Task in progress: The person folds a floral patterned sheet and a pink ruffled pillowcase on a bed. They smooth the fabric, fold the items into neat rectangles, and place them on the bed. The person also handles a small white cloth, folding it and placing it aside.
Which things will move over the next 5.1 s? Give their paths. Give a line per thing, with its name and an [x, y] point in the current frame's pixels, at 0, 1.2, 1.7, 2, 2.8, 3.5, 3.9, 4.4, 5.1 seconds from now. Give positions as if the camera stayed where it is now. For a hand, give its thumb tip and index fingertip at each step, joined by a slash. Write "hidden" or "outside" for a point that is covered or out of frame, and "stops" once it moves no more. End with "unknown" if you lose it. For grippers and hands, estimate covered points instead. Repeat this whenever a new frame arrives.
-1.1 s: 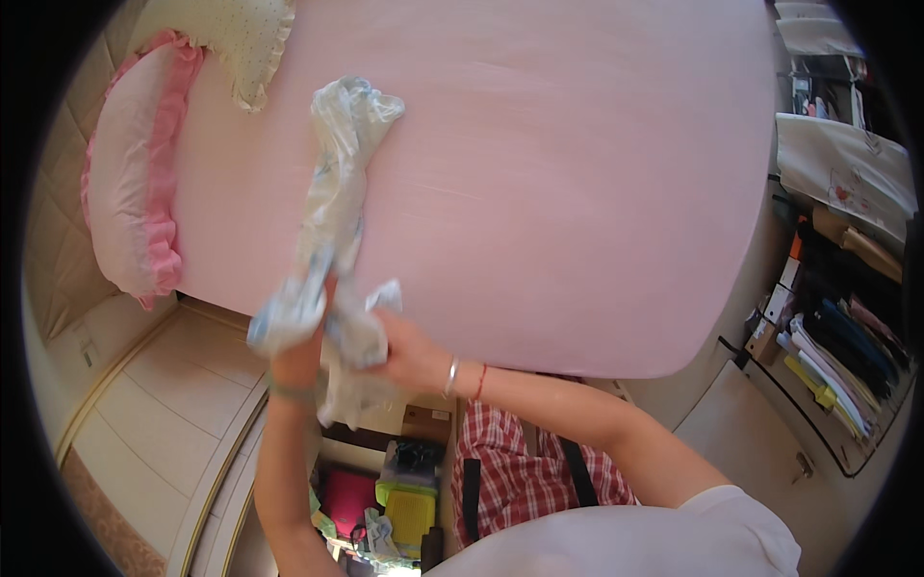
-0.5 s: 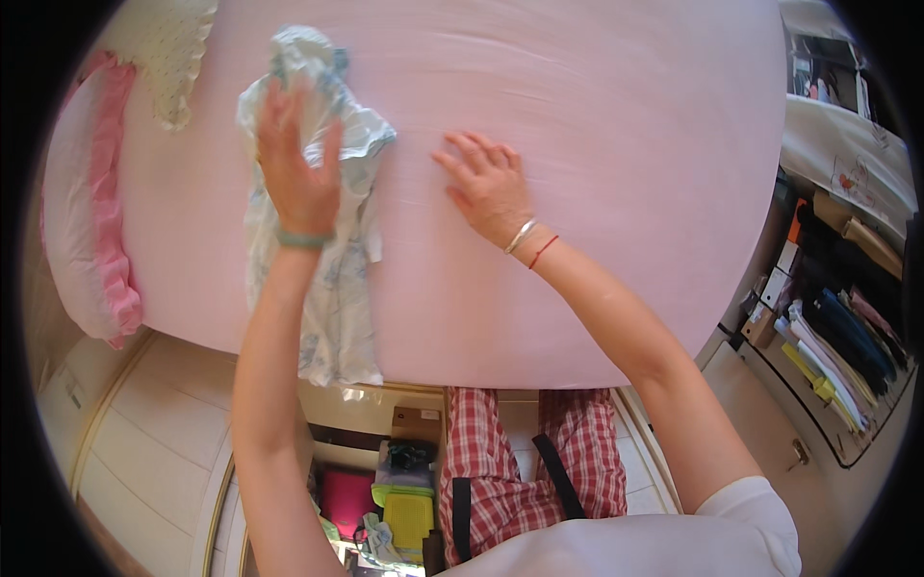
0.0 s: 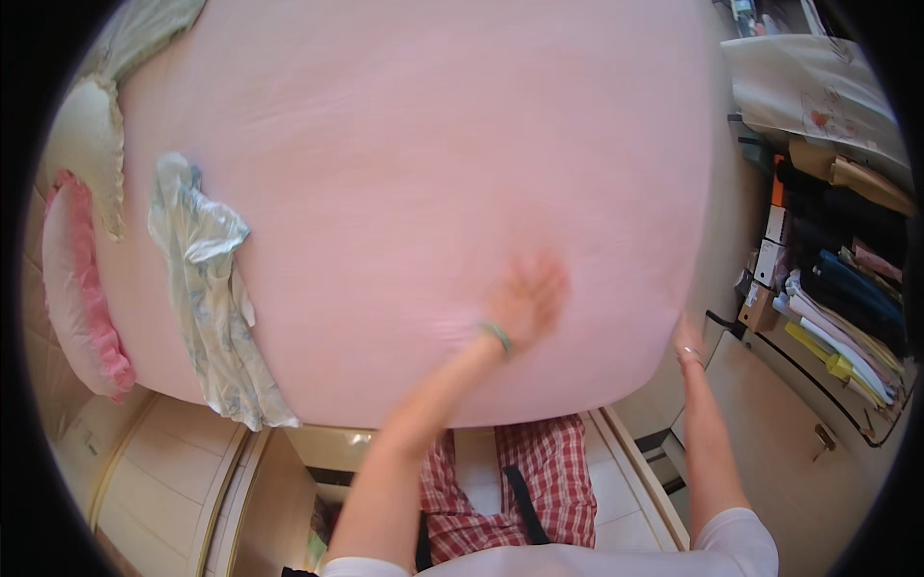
left hand: [551, 321]/[569, 292] [682, 314]/[673, 289] [701, 183]/[687, 161] [690, 171]/[683, 166] [628, 110]/[614, 76] outside [762, 76]/[754, 58] outside outside
right hand: [687, 313]/[705, 304] [688, 202]/[689, 173] [703, 102]/[695, 95] [701, 107]/[699, 105] [571, 63]/[529, 54] outside [737, 4]/[727, 12] outside outside

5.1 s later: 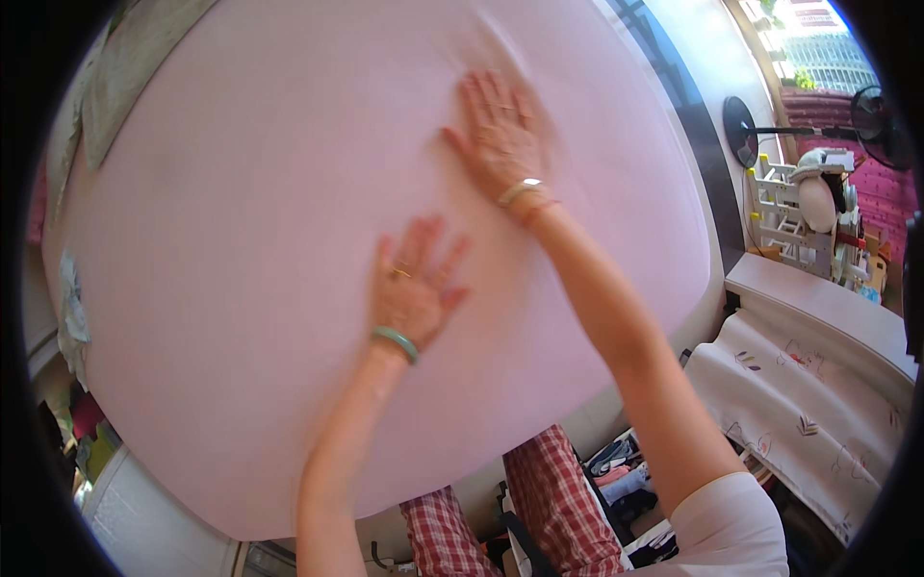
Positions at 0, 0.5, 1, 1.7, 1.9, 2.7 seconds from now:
left hand: [462, 295]/[462, 247] [615, 463]/[633, 442] [398, 443]/[370, 423] [274, 519]/[261, 523] [311, 540]/[316, 543] [225, 517]/[221, 509]
right hand: [449, 130]/[471, 82] [692, 311]/[689, 312] [407, 403]/[379, 385] [341, 528]/[319, 523] [329, 530]/[313, 525] [259, 534]/[241, 524]

